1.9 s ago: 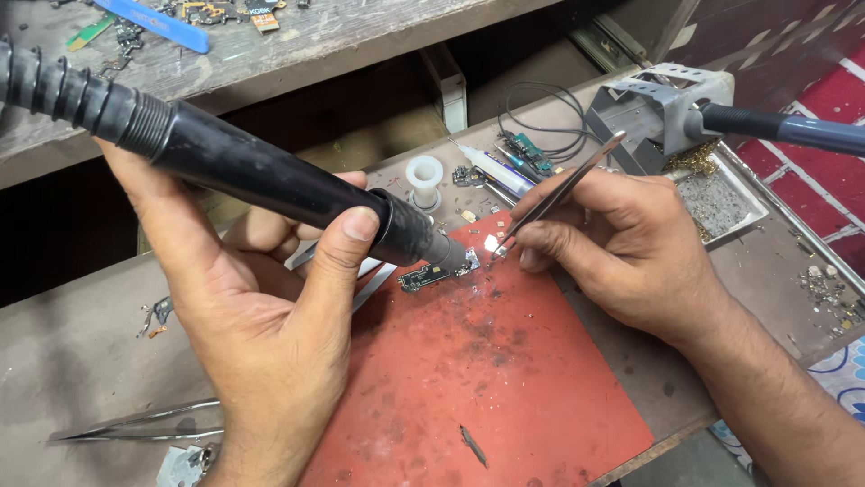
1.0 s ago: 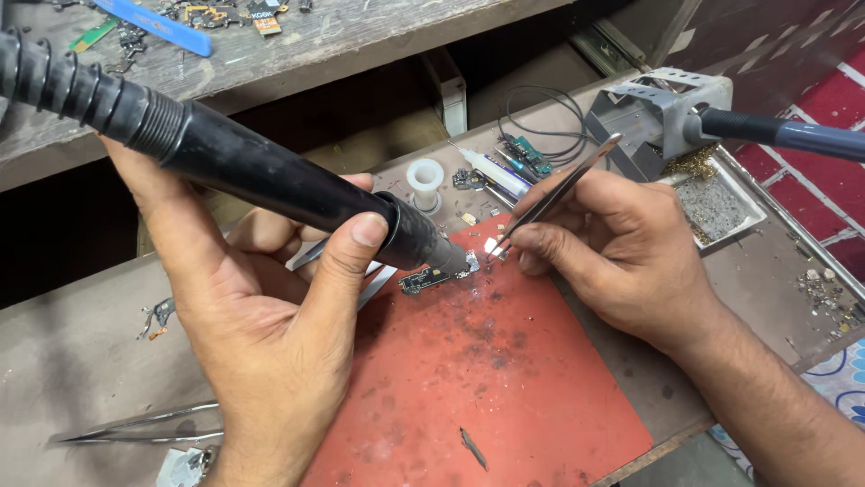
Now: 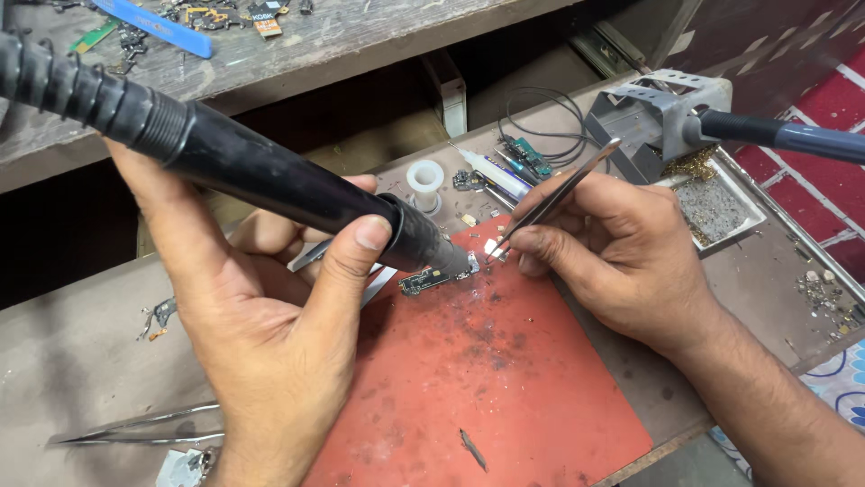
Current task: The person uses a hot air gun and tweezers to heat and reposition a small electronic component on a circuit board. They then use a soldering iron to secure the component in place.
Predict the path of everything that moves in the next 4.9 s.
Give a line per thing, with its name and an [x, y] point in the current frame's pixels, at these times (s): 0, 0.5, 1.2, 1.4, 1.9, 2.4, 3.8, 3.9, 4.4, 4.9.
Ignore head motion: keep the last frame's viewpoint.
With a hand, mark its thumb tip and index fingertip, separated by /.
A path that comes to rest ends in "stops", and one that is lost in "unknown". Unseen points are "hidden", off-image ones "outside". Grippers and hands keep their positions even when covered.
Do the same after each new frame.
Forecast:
black hot air gun: [259, 172] [258, 172] [257, 171] [262, 172] [266, 174] [246, 171] stops
dark metal tweezers: [556, 198] [555, 198] [556, 197] [556, 198] [556, 197] [555, 203] [541, 219] [541, 220] [542, 219] [548, 217]
left hand: [372, 223]/[106, 116] [369, 234]/[127, 139] [372, 223]/[112, 116] [374, 226]/[119, 126] [377, 225]/[125, 120] [360, 212]/[86, 125] [354, 215]/[95, 136] [354, 211]/[81, 125] [355, 212]/[88, 127] [360, 213]/[91, 123]
right hand: [525, 232]/[523, 215] [526, 233]/[521, 217] [527, 232]/[523, 218] [526, 233]/[521, 217] [527, 234]/[522, 217] [526, 237]/[521, 218] [516, 253]/[505, 229] [514, 254]/[507, 229] [514, 254]/[506, 229] [522, 245]/[515, 229]

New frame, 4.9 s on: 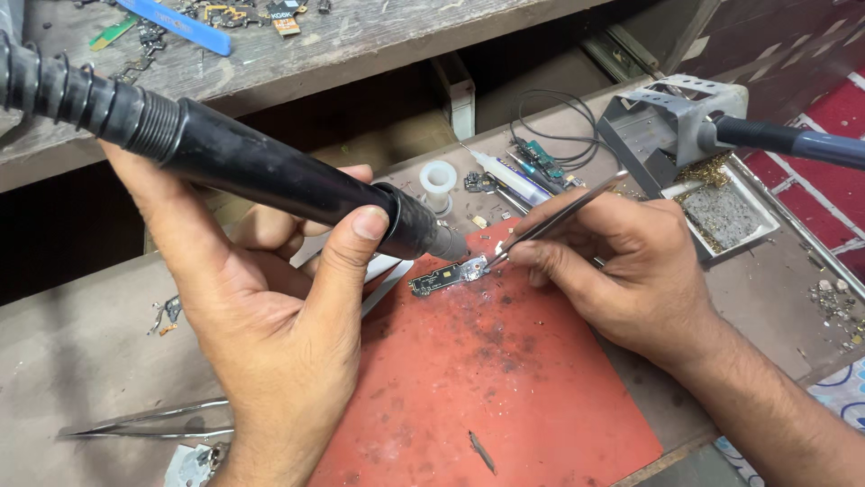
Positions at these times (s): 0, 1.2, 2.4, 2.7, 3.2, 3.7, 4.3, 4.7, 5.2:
black hot air gun: [258, 165] [259, 167] [272, 170] [272, 173] [277, 172] [275, 171] [267, 169] [278, 173] [281, 176]
left hand: [370, 210]/[105, 117] [370, 214]/[110, 117] [378, 230]/[137, 127] [384, 227]/[128, 122] [377, 224]/[142, 121] [382, 225]/[134, 112] [372, 224]/[123, 120] [389, 224]/[130, 106] [385, 229]/[145, 123]
right hand: [529, 245]/[522, 229] [527, 249]/[514, 233] [513, 253]/[510, 232] stops

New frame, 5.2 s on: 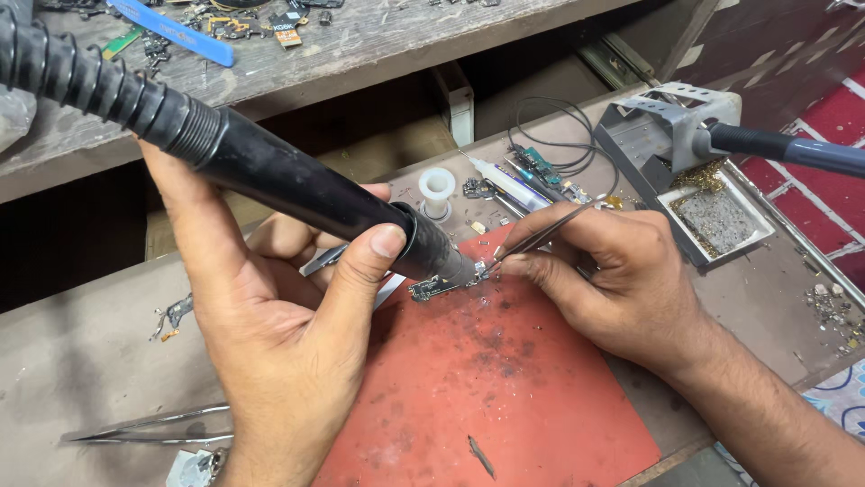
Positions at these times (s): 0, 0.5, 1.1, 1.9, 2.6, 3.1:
black hot air gun: [286, 179] [274, 171] [277, 172] [270, 171] [284, 173] [251, 168]
left hand: [389, 231]/[153, 126] [379, 222]/[133, 115] [379, 233]/[147, 132] [378, 226]/[139, 123] [382, 227]/[146, 119] [365, 217]/[96, 120]

